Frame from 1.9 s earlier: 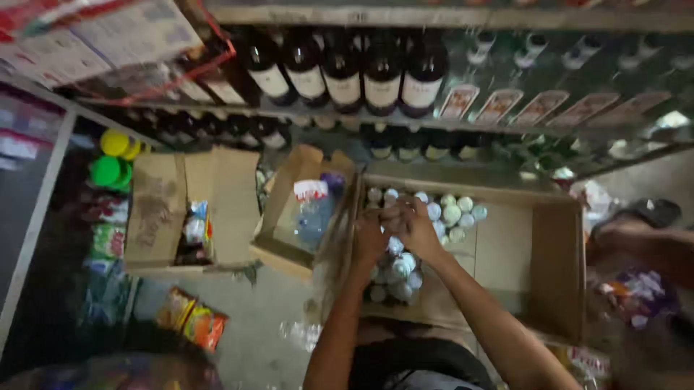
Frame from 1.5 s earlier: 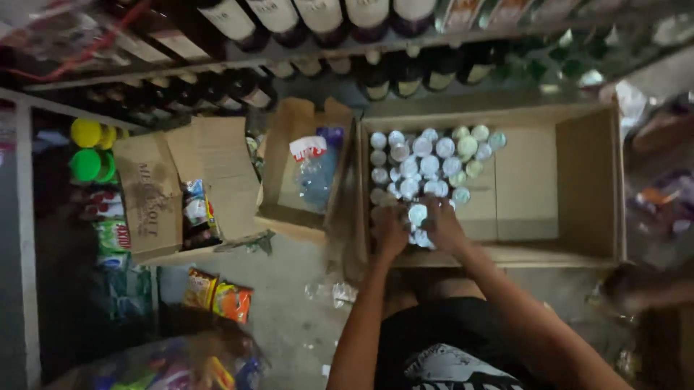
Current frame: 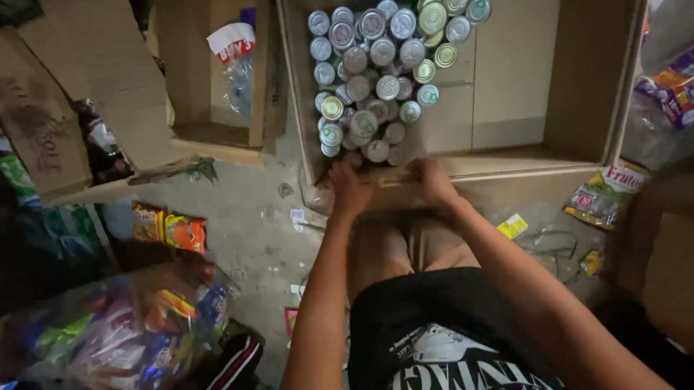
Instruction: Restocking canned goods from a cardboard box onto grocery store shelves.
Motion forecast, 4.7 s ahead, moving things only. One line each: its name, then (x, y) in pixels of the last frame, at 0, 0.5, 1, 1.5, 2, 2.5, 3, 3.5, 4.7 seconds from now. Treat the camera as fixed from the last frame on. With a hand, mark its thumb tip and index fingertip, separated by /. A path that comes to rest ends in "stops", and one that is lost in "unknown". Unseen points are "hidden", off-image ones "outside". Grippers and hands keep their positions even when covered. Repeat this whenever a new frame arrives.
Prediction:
white Century tuna can: (364, 124) (378, 129) (411, 165) (397, 210) (202, 154) hidden hidden hidden hidden
left hand: (379, 182)/(347, 159) (397, 142)/(369, 118) (380, 154)/(411, 145) (351, 195)/(373, 163) (159, 137)/(233, 93) unknown
right hand: (405, 183)/(410, 172) (415, 152)/(416, 133) (436, 150)/(411, 144) (430, 199)/(397, 168) (256, 140)/(217, 96) unknown

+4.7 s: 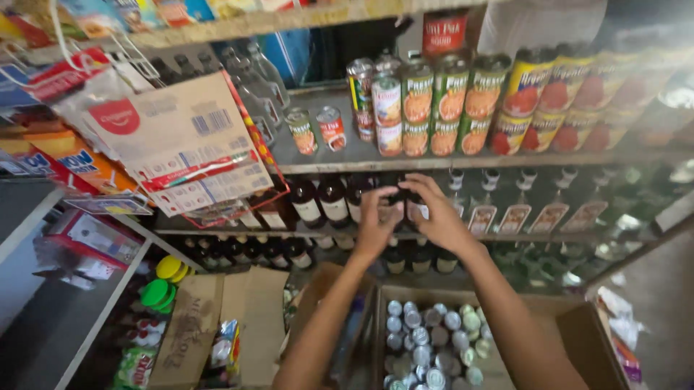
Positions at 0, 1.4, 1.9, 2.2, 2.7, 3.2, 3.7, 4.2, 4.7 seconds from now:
red Young's Town sardines can: (481, 334) (481, 334) (481, 334) (481, 334) (476, 343) (474, 367) (462, 387) stops
left hand: (400, 207)/(392, 191) outside outside/(468, 384) (462, 376)/(460, 359) (463, 388)/(456, 364) (466, 384)/(461, 373) outside outside outside
right hand: (413, 211)/(401, 186) outside outside/(487, 378) (486, 353)/(484, 339) (467, 360)/(474, 341) (475, 379)/(473, 367) (478, 359)/(471, 344) (473, 364)/(457, 339) (479, 362)/(467, 349)

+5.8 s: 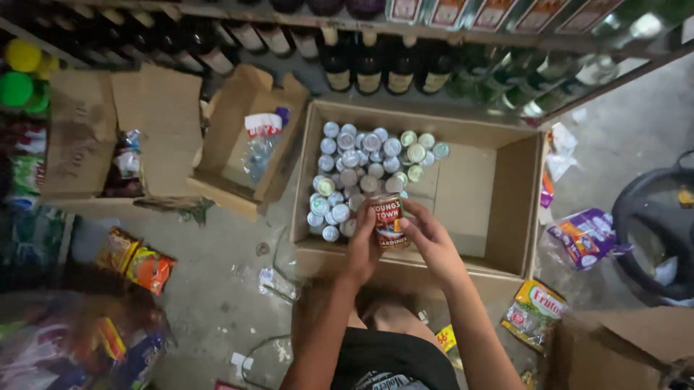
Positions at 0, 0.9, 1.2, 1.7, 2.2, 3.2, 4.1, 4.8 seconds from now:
red Young's Town sardines can: (388, 222) (306, 173) (315, 144) (326, 54) outside outside outside hidden
left hand: (366, 209)/(378, 195) (286, 150)/(309, 139) (293, 124)/(314, 112) (326, 53)/(335, 24) outside outside (286, 14)/outside (379, 191)/(380, 172)
right hand: (404, 221)/(401, 201) (321, 175)/(325, 149) (331, 150)/(332, 122) (349, 75)/(353, 20) outside outside (309, 3)/outside (385, 191)/(380, 166)

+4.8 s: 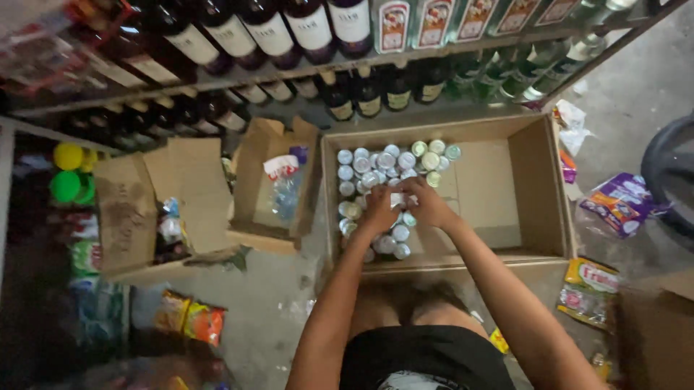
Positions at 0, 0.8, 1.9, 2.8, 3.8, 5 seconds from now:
red Young's Town sardines can: hidden hidden (425, 197) (458, 218) (330, 204) outside
left hand: (401, 207)/(397, 191) (404, 214)/(405, 201) (409, 188)/(417, 178) (432, 196)/(454, 183) (298, 181)/(328, 168) outside
right hand: (408, 206)/(398, 185) (435, 229)/(435, 213) (440, 211)/(438, 198) (485, 208)/(469, 193) (346, 192)/(339, 171) (244, 38)/outside

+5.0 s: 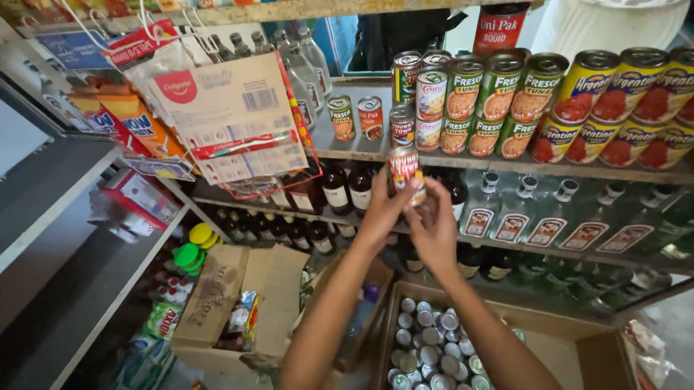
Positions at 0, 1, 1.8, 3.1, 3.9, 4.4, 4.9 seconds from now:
red Young's Town sardines can: (407, 175) (393, 93) (396, 87) (406, 87) hidden hidden hidden
left hand: (414, 182)/(404, 166) (405, 107)/(385, 82) (407, 103)/(385, 73) (408, 132)/(375, 109) (438, 315)/(441, 301) outside outside
right hand: (406, 209)/(423, 182) (392, 160)/(397, 124) (392, 171)/(404, 129) (402, 179)/(408, 138) (438, 325)/(438, 306) outside outside

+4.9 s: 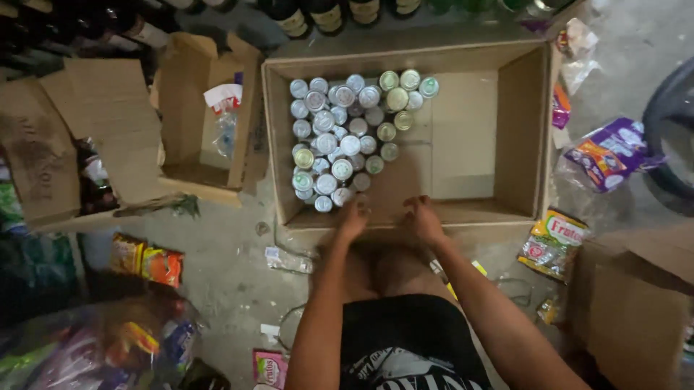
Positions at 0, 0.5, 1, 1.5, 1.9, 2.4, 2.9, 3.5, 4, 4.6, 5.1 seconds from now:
orange Uni Pak squid can: (326, 143) (326, 143) (326, 143) (326, 143) (326, 143) (328, 137) (329, 132) (320, 111) (374, 168) hidden hidden
left hand: (369, 210)/(365, 198) (370, 203)/(371, 194) (350, 181)/(351, 167) (363, 174)/(365, 158) (368, 157)/(369, 142) (358, 143)/(358, 123) (350, 141)/(347, 126) (348, 141)/(346, 120) (355, 132)/(359, 111) (340, 185)/(363, 156) (198, 186)/(256, 143)
right hand: (404, 217)/(402, 204) (396, 198)/(397, 197) (390, 162)/(390, 140) (374, 157)/(363, 132) (386, 146)/(380, 122) (389, 136)/(383, 118) (362, 153)/(355, 131) (362, 161)/(361, 122) (379, 195)/(387, 140) (368, 247)/(384, 181) (261, 279)/(284, 188)

